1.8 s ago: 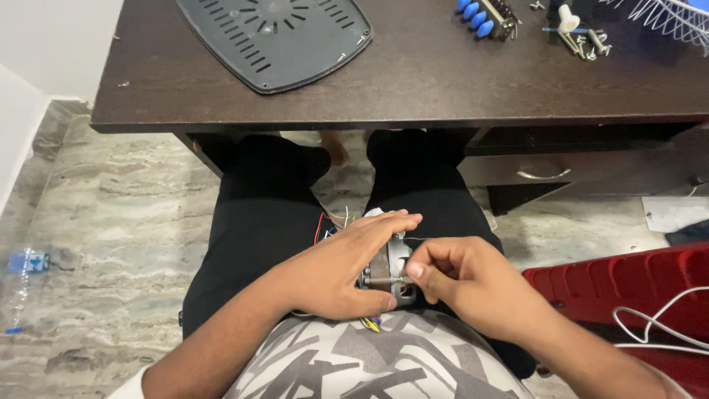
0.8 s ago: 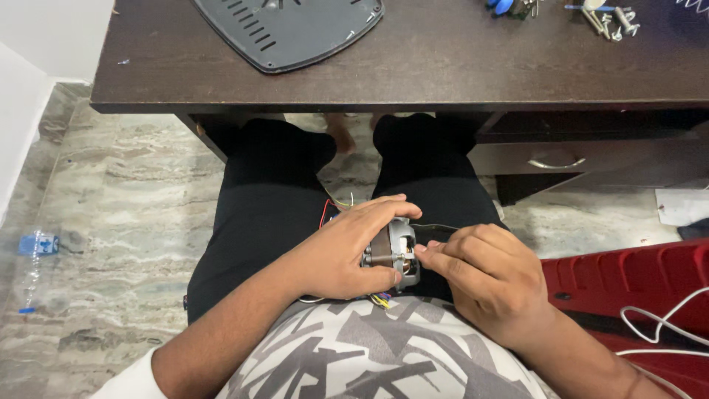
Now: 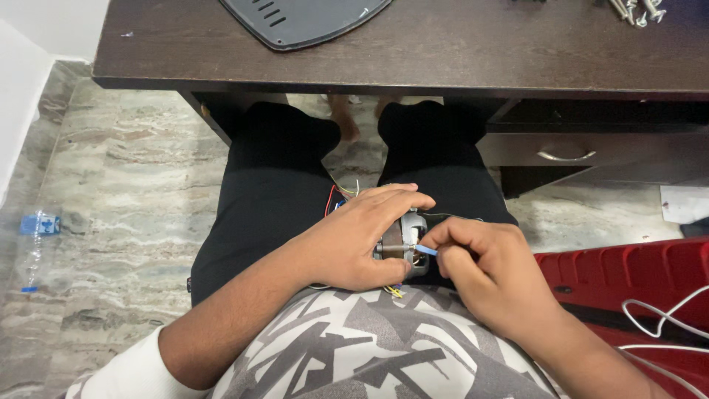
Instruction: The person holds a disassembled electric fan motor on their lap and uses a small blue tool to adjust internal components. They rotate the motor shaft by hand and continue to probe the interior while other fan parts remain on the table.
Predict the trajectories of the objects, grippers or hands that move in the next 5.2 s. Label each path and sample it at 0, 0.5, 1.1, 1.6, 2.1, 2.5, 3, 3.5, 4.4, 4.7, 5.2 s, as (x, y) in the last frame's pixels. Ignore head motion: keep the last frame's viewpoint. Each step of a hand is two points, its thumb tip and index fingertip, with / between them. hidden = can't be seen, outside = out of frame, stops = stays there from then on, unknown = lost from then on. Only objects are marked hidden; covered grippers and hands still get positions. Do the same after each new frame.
small blue tool: (429, 252) (420, 244) (432, 243) (427, 260) (448, 251) (424, 243) (425, 237) (424, 241) (444, 259) (415, 251) (419, 251)
left hand: (401, 271)/(427, 204) (403, 271)/(429, 210) (402, 270)/(428, 210) (405, 279)/(437, 215) (400, 268)/(432, 205) (397, 266)/(431, 206) stops
right hand: (451, 252)/(431, 255) (445, 259)/(417, 236) (444, 251)/(448, 246) (443, 269)/(443, 271) (431, 257)/(429, 246) (432, 254)/(431, 238) (442, 250)/(435, 235) (439, 252)/(431, 236) (432, 273)/(433, 265) (434, 267)/(415, 241) (435, 268)/(432, 250)

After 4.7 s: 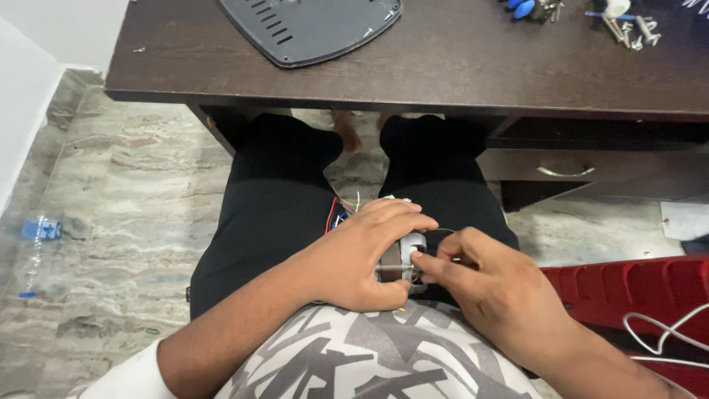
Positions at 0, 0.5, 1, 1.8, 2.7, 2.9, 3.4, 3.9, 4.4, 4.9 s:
small blue tool: (415, 267) (419, 267) (420, 270) (421, 269) (427, 271) (426, 272) (430, 272) (425, 268) (425, 270) (428, 275)
left hand: (401, 295)/(429, 225) (402, 291)/(429, 227) (401, 294)/(431, 229) (404, 293)/(435, 229) (406, 294)/(438, 230) (410, 294)/(440, 227) (406, 289)/(441, 218) (404, 288)/(438, 204) (406, 290)/(438, 185) (407, 296)/(444, 198)
right hand: (434, 284)/(415, 258) (435, 285)/(432, 267) (433, 279)/(428, 269) (431, 293)/(436, 278) (452, 286)/(440, 271) (443, 280)/(437, 274) (446, 257)/(430, 274) (441, 290)/(429, 263) (435, 268)/(427, 285) (439, 291)/(443, 280)

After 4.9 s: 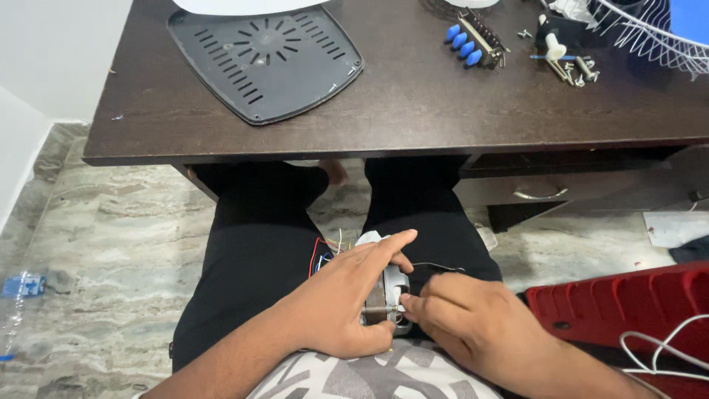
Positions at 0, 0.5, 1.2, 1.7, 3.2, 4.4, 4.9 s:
metal fan motor with wires: (382, 297) (386, 301) (391, 302) (387, 304) (391, 308) (387, 306) (422, 289)
left hand: (383, 331)/(411, 231) (387, 333)/(417, 233) (391, 334)/(418, 243) (390, 338)/(416, 251) (393, 344)/(420, 258) (357, 298)/(408, 262) (416, 329)/(414, 246)
right hand: (413, 323)/(416, 312) (412, 315)/(409, 313) (425, 314)/(422, 318) (418, 331)/(424, 312) (416, 318)/(424, 302) (430, 295)/(438, 295) (503, 237)/(485, 252)

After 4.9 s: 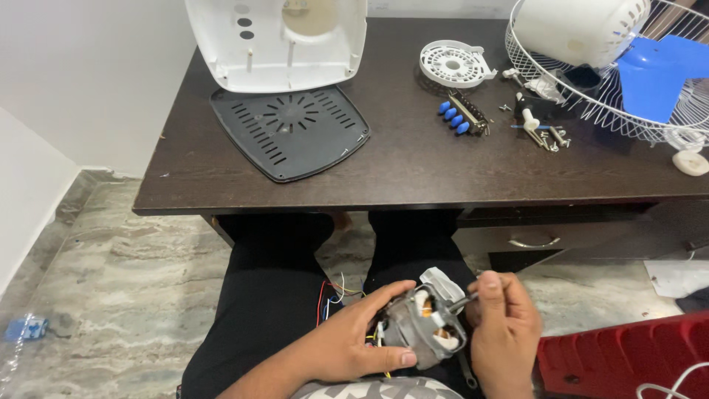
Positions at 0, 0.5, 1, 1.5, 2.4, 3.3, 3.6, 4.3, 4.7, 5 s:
metal fan motor with wires: (419, 325) (407, 331) (406, 330) (402, 323) (391, 335) (375, 337) (372, 333) stops
small blue tool: hidden hidden hidden hidden (484, 309) (440, 302) (408, 305) (390, 323) stops
left hand: (413, 361)/(412, 285) (409, 368)/(403, 295) (404, 362)/(398, 293) (395, 356)/(395, 289) (381, 375)/(404, 293) (379, 374)/(401, 299) (367, 352)/(392, 299) (361, 353)/(394, 304) stops
right hand: (491, 278)/(475, 292) (483, 292)/(461, 310) (473, 292)/(459, 314) (472, 287)/(456, 307) (464, 298)/(467, 284) (414, 319)/(417, 285) (417, 321)/(411, 299) (401, 334)/(395, 317) (401, 331)/(394, 311) (402, 329)/(396, 311)

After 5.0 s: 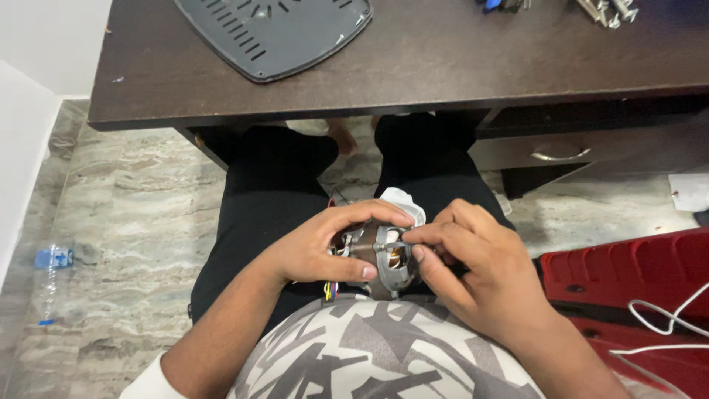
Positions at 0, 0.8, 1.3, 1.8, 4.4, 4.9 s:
small blue tool: (405, 244) (400, 250) (408, 251) (422, 238) (471, 60) (484, 59)
left hand: (371, 280)/(407, 226) (379, 289)/(409, 219) (380, 290)/(400, 213) (399, 302)/(394, 216) unknown
right hand: (417, 253)/(411, 234) (409, 263)/(404, 245) (416, 257)/(412, 252) (439, 254)/(435, 248) (478, 60)/(481, 47) (612, 59)/(625, 22)

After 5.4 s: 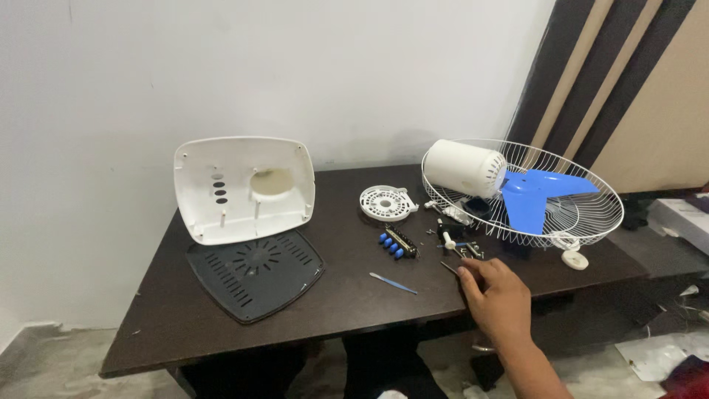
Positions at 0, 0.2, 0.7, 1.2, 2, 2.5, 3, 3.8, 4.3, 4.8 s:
long metal screw: (451, 268) (445, 273) (443, 267) (462, 275) outside outside outside outside hidden hidden
right hand: (460, 272)/(464, 263) (454, 275)/(458, 268) (453, 272)/(454, 263) (472, 279)/(477, 282) outside outside outside outside outside outside

